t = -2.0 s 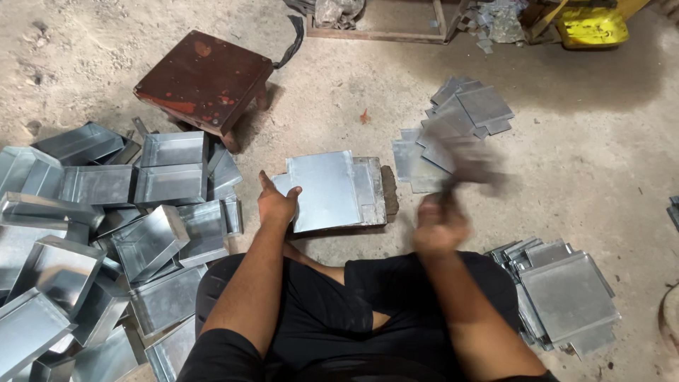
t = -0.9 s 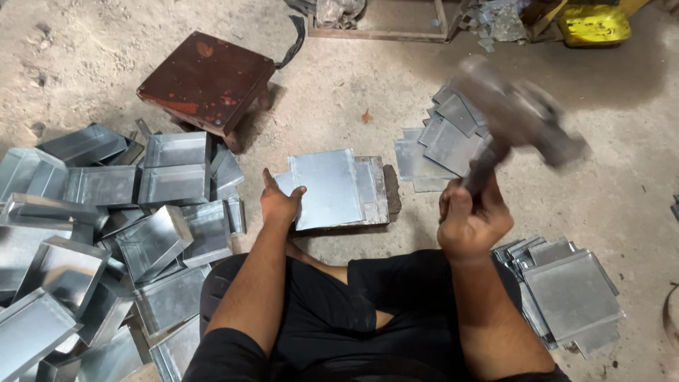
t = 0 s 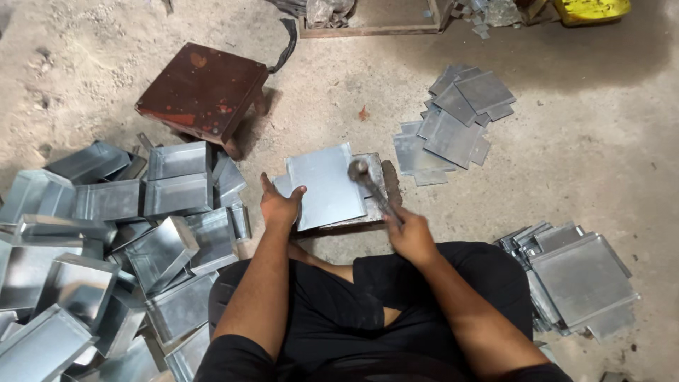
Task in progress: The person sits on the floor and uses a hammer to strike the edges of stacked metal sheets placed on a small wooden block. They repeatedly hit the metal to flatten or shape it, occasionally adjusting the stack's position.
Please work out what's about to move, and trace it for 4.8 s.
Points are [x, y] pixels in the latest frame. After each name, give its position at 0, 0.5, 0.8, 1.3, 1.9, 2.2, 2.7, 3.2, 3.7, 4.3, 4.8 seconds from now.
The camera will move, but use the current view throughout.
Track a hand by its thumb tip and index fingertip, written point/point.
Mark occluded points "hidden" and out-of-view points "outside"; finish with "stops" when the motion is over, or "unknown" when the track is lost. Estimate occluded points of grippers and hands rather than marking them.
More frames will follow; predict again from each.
ball-peen hammer: [376, 193] [397, 180] [391, 146] [382, 174] [378, 177] [448, 160] [431, 135] [390, 149] [379, 181] [380, 179] [373, 199]
right hand: [387, 213]/[391, 195] [399, 202]/[405, 188] [404, 190]/[411, 171] [391, 198]/[394, 181] [391, 204]/[395, 185] [425, 194]/[434, 176] [427, 185]/[432, 168] [404, 194]/[411, 175] [393, 210]/[397, 190] [392, 208]/[397, 190] [385, 218]/[389, 201]

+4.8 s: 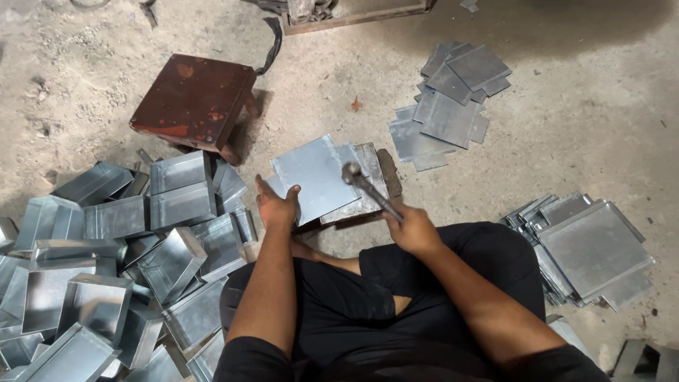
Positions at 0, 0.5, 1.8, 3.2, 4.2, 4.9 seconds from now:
ball-peen hammer: [371, 191] [380, 182] [370, 183] [393, 179] [383, 197] [367, 162]
flat notched metal sheet: [315, 180] [312, 182] [308, 178] [308, 180] [318, 180] [324, 197]
left hand: [299, 190]/[252, 176] [297, 191]/[251, 179] [291, 189]/[251, 175] [287, 192]/[252, 181] [294, 195]/[254, 181] [296, 206]/[261, 187]
right hand: [385, 209]/[388, 191] [388, 210]/[393, 193] [386, 209]/[388, 194] [397, 215]/[401, 194] [398, 221]/[400, 208] [380, 186]/[381, 169]

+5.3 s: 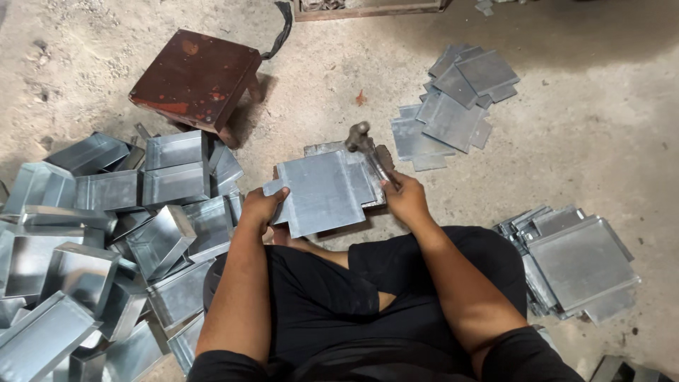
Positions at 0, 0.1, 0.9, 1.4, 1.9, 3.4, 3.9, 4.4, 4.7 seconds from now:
ball-peen hammer: [373, 159] [381, 150] [431, 150] [398, 158] [368, 173] [378, 191] [399, 178] [349, 188] [360, 185]
flat notched metal sheet: [320, 192] [320, 192] [334, 191] [331, 197] [331, 194] [316, 180] [354, 189] [358, 187] [360, 185]
left hand: [286, 190]/[273, 191] [280, 184]/[278, 188] [284, 202]/[273, 186] [294, 205]/[278, 200] [293, 202]/[276, 199] [278, 190]/[264, 186] [315, 200]/[298, 180] [318, 197]/[308, 195] [318, 196]/[308, 196]
right hand: [383, 181]/[388, 172] [388, 178]/[392, 169] [419, 167]/[424, 163] [392, 177]/[394, 159] [379, 185]/[381, 163] [387, 205]/[386, 186] [383, 194]/[386, 182] [357, 204]/[356, 183] [363, 207]/[365, 186]

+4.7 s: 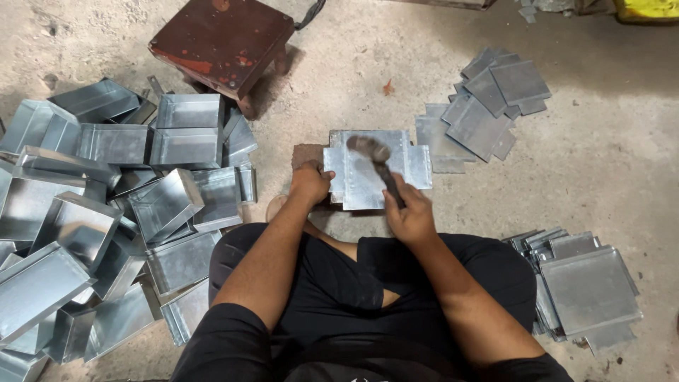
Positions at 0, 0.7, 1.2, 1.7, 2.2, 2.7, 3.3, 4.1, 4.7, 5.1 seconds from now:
ball-peen hammer: [383, 170] [378, 186] [446, 149] [398, 171] [400, 166] [397, 173] [399, 184] [399, 184] hidden hidden
flat notched metal sheet: [377, 169] [370, 157] [333, 158] [322, 161] [332, 69] [446, 95] stops
notched metal sheet with ridges: [589, 292] [589, 292] [589, 292] [589, 292] [589, 292] [589, 292] [589, 292] [597, 264] [348, 174] [340, 176]
left hand: [332, 173]/[321, 171] [321, 161]/[313, 161] [299, 153]/[278, 153] [286, 154]/[275, 154] [327, 117]/[333, 118] [345, 159]/[343, 155] [322, 172]/[321, 167] [327, 165]/[324, 160] [283, 143]/[323, 152] [304, 158]/[308, 159]
right hand: [383, 193]/[389, 171] [385, 211]/[383, 194] [433, 176]/[443, 158] [400, 188]/[408, 178] [393, 185]/[409, 160] [394, 188]/[409, 175] [538, 227]/[599, 209] [573, 228]/[658, 201] [322, 221]/[289, 169] [355, 197]/[364, 177]

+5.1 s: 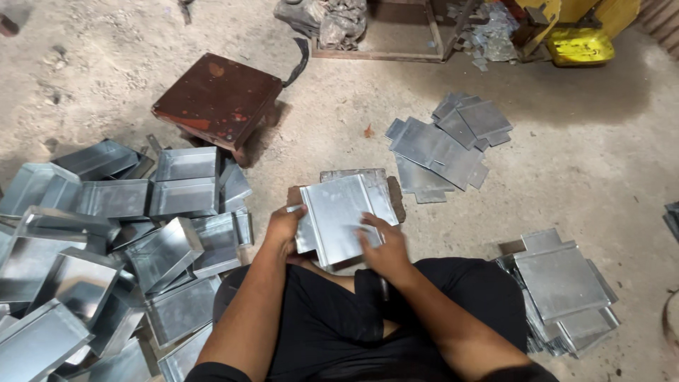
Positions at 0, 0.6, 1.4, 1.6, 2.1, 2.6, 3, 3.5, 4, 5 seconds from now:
ball-peen hammer: hidden [380, 223] [385, 185] [378, 167] [380, 189] [560, 161] [441, 120] [378, 186] [471, 183] [432, 140]
notched metal sheet with ridges: [342, 219] [315, 217] [329, 220] [330, 219] [332, 219] [333, 218] [333, 218] [335, 212] stops
left hand: [305, 204]/[307, 205] [271, 208]/[262, 215] [303, 208]/[276, 205] [303, 207]/[278, 205] [305, 207]/[281, 201] [307, 205]/[282, 198] [307, 201]/[281, 196] [307, 199]/[281, 194] stops
right hand: [358, 237]/[365, 217] [389, 244]/[382, 254] [382, 199]/[389, 183] [379, 189]/[385, 167] [385, 202]/[383, 195] [453, 188]/[452, 167] [436, 159]/[445, 134] [387, 203]/[393, 196] [461, 195]/[453, 192] [428, 173]/[434, 152]

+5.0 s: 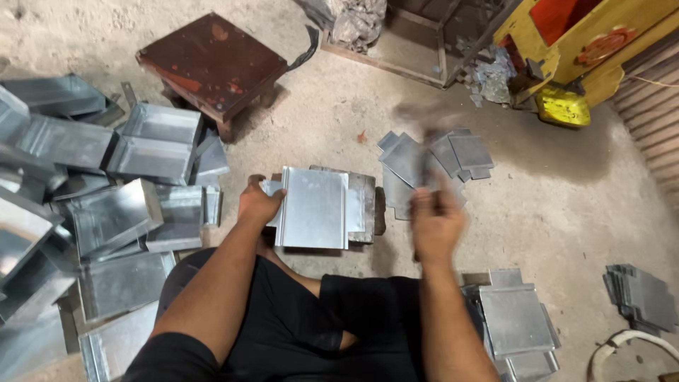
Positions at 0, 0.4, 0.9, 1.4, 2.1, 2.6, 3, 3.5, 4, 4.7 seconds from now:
ball-peen hammer: [426, 159] [380, 203] [596, 250] [451, 157] [466, 159] [374, 202] [576, 257] [487, 157] [372, 197] [370, 201]
left hand: [285, 188]/[259, 174] [288, 190]/[264, 174] [286, 188]/[262, 174] [285, 187]/[263, 172] [282, 186]/[264, 174] [281, 186]/[263, 180] [276, 185]/[259, 181] stops
right hand: [419, 190]/[427, 170] [379, 218]/[386, 205] [526, 254]/[550, 223] [438, 191]/[443, 180] [452, 194]/[452, 181] [373, 221]/[379, 216] [528, 266]/[534, 228] [469, 199]/[462, 187] [378, 226]/[386, 213] [374, 228]/[382, 218]

